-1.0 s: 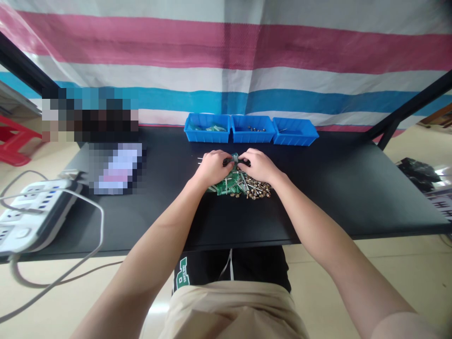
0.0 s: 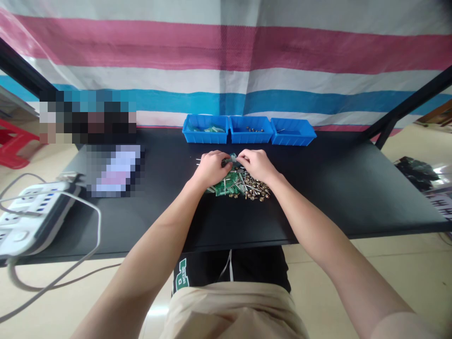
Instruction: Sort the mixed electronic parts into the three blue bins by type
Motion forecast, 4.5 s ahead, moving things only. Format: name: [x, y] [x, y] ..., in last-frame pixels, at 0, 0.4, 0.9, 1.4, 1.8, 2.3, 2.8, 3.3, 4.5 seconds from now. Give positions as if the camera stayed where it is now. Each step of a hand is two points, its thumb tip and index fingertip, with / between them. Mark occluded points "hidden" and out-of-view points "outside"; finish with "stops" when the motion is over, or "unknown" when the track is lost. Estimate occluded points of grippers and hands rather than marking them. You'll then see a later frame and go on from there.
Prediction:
thin silver metal pin: [237, 159] hidden hidden hidden [236, 150] [236, 150] [236, 150] [237, 150] [262, 133]
left hand: [230, 163]/[232, 160] [242, 166]/[244, 161] [243, 167]/[244, 171] [239, 160]/[239, 162] [230, 151]/[230, 154] stops
right hand: [237, 158]/[238, 163] [240, 147]/[238, 159] [241, 146]/[237, 144] [240, 146]/[237, 151] [239, 146]/[242, 158] [240, 146]/[240, 155] [240, 148]/[241, 149] [241, 148]/[242, 153] [266, 136]/[266, 138]

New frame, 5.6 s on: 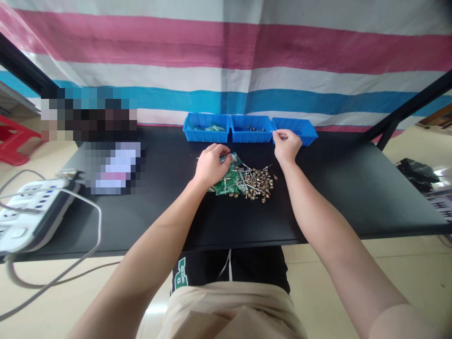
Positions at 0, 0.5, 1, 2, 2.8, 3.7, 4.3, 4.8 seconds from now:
left hand: [228, 155]/[230, 154] [228, 156]/[229, 155] [227, 156]/[228, 154] [230, 158]/[230, 156] [232, 159]/[234, 154] [234, 155]/[235, 157] [232, 149]/[224, 165] [232, 149]/[221, 164]
right hand: [276, 132]/[275, 132] [273, 134]/[271, 135] [241, 167]/[245, 162] [241, 168]/[239, 168] [240, 166]/[242, 167] [242, 159]/[241, 159] stops

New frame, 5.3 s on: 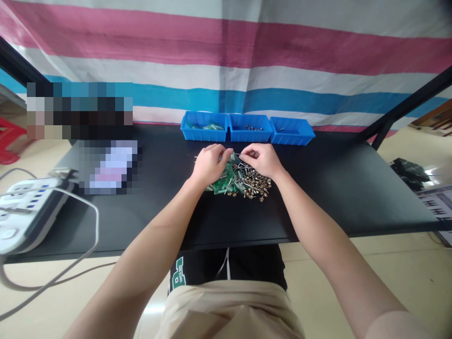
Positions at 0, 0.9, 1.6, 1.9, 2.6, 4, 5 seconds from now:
thin silver metal pin: [237, 154] [236, 154] [268, 128] [287, 127] [284, 133] hidden hidden
left hand: [230, 149]/[225, 160] [231, 149]/[225, 160] [217, 149]/[219, 150] [218, 152]/[220, 151] [221, 154]/[223, 152] [229, 157]/[230, 151] [229, 150]/[230, 155]
right hand: [239, 156]/[241, 158] [239, 156]/[242, 159] [271, 133]/[270, 137] [288, 132]/[286, 134] [283, 134]/[283, 138] [236, 159]/[237, 163] [238, 155]/[239, 156]

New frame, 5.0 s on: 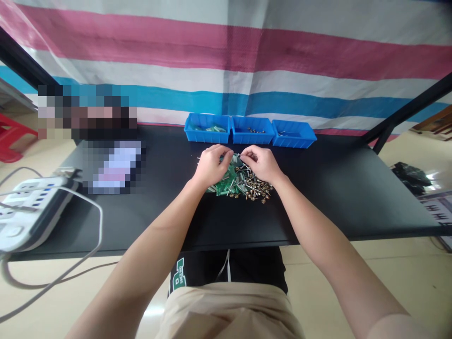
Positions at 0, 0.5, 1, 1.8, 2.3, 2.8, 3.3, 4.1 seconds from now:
thin silver metal pin: [237, 154] [237, 154] [284, 129] [284, 135] hidden hidden hidden hidden
left hand: [232, 152]/[233, 157] [231, 154]/[232, 157] [229, 156]/[230, 153] [231, 161]/[231, 159] stops
right hand: [240, 157]/[241, 158] [241, 157]/[241, 157] [288, 135]/[286, 136] [286, 136]/[287, 139] [233, 169]/[236, 158] [237, 169]/[237, 168] [246, 167]/[239, 166] [243, 167]/[238, 168]

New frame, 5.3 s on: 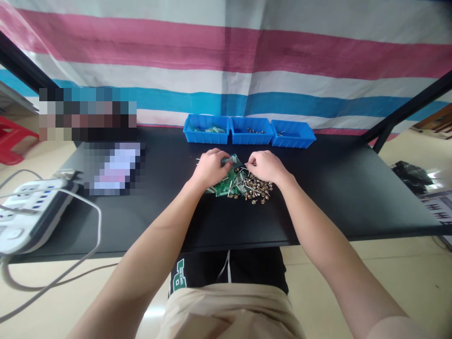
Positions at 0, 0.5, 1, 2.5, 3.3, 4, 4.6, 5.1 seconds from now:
thin silver metal pin: [246, 164] [238, 161] [237, 159] [282, 136] hidden hidden hidden hidden
thin silver metal pin: hidden hidden hidden hidden hidden [242, 166] [238, 160] [236, 156]
right hand: [248, 165]/[250, 168] [238, 161]/[244, 165] [235, 160]/[249, 166] [285, 139]/[284, 140] [243, 168]/[243, 165] [246, 164]/[246, 168] [238, 159]/[239, 162] [238, 159]/[237, 158]

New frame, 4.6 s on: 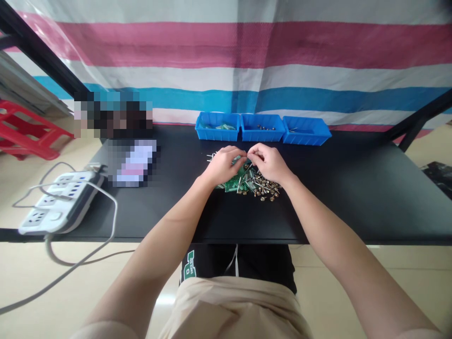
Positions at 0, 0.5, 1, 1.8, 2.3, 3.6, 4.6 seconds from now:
thin silver metal pin: [247, 156] [245, 152] [246, 151] [294, 131] [295, 132] hidden hidden
left hand: [245, 158]/[248, 159] [240, 152]/[241, 156] [238, 149]/[239, 152] [238, 153]/[239, 153] [239, 155]/[240, 154] [241, 162]/[243, 160] [248, 157]/[246, 160]
right hand: [247, 155]/[249, 158] [247, 155]/[246, 154] [252, 153]/[248, 153] [297, 134]/[296, 137] [296, 130]/[295, 136] [247, 165]/[247, 166] [247, 152]/[245, 152]

